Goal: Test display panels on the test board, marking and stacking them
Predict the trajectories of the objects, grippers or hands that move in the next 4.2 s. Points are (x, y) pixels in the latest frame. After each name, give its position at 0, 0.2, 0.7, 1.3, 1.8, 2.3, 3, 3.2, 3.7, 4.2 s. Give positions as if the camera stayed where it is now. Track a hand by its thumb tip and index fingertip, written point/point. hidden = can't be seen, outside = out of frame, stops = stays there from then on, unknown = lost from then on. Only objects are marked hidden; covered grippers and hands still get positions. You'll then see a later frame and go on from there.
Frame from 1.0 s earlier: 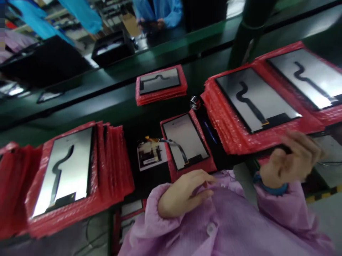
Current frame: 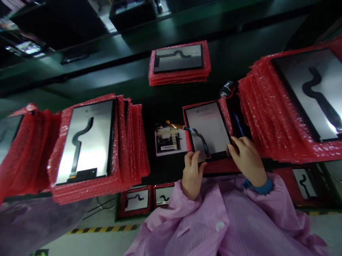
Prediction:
display panel with flex cable: (208, 131) (208, 132) (209, 133) (209, 133) (207, 129) (185, 136) (186, 140) (187, 140) (183, 143) (180, 141)
left hand: (203, 161)/(200, 152) (203, 161)/(198, 150) (202, 161)/(198, 151) (203, 161)/(198, 152) (201, 164)/(196, 150) (180, 147)/(178, 139) unknown
right hand: (229, 145)/(230, 137) (227, 144)/(229, 136) (247, 150)/(245, 140) (229, 149)/(231, 139) (226, 155)/(232, 140) (198, 167)/(196, 160) (185, 176)/(186, 163) (186, 177)/(185, 163) (197, 174)/(191, 145) (198, 160)/(188, 140)

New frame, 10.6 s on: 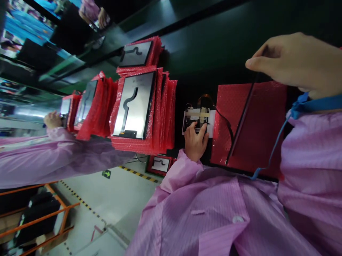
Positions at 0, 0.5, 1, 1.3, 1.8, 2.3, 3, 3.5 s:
display panel with flex cable: (242, 119) (244, 122) (249, 120) (251, 119) (249, 119) stops
left hand: (207, 133)/(205, 124) (214, 139)/(210, 125) (219, 143)/(219, 126) (220, 145)/(221, 127) (213, 130)/(214, 127) (211, 117)/(211, 121) (211, 117)/(211, 121) (195, 121)/(183, 105)
right hand: (246, 61)/(250, 68) (253, 64)/(263, 47) unknown

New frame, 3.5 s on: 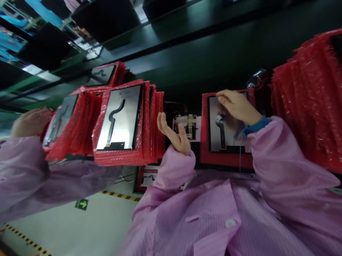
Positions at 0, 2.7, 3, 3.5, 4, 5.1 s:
display panel with flex cable: (229, 122) hidden hidden hidden (95, 116) (95, 116)
red bubble sleeve: (229, 128) hidden hidden hidden (95, 121) (95, 121)
stack of panels in red sleeves: (128, 124) hidden hidden hidden (105, 124) (105, 124)

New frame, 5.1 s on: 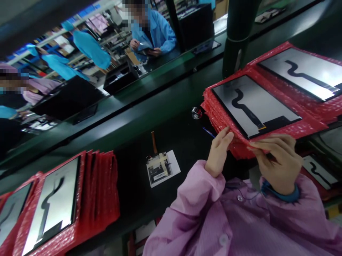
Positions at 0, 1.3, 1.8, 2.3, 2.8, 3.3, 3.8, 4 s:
display panel on red bubble sleeve: (255, 106) (195, 155) stops
blue pen: (209, 132) (209, 132) (209, 132) (212, 136) (215, 139) (220, 144) (224, 191) (231, 169)
blue pen cap: hidden hidden hidden hidden hidden (216, 159) (205, 205) (189, 209)
left hand: (236, 130)/(237, 130) (188, 171)/(176, 161) (185, 169)/(174, 161) (187, 172)/(177, 164) (187, 173)/(183, 164) (192, 178)/(189, 168) (202, 207)/(207, 216) (185, 203)/(188, 218)
right hand: (252, 144)/(250, 145) (196, 120)/(193, 106) (207, 131)/(205, 119) (203, 132)/(202, 117) (199, 122)/(199, 107) (214, 155)/(211, 144) (211, 199)/(209, 200) (228, 173)/(218, 174)

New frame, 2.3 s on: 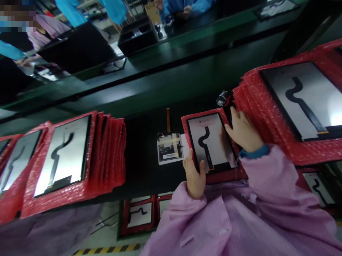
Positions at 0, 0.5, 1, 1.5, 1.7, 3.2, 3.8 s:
blue pen: (235, 127) (241, 133) (248, 140) (255, 194) (275, 173) hidden outside
blue pen cap: hidden hidden (238, 155) (224, 200) (206, 199) (194, 164) (194, 164)
left hand: (201, 160)/(191, 149) (200, 161)/(198, 151) (208, 168)/(206, 157) (224, 203)/(221, 209) (205, 193)/(201, 206) (195, 166)/(194, 172) (196, 166)/(193, 173)
right hand: (227, 122)/(231, 106) (225, 111)/(231, 92) (237, 150)/(236, 138) (234, 197)/(231, 197) (265, 176)/(249, 174) unknown

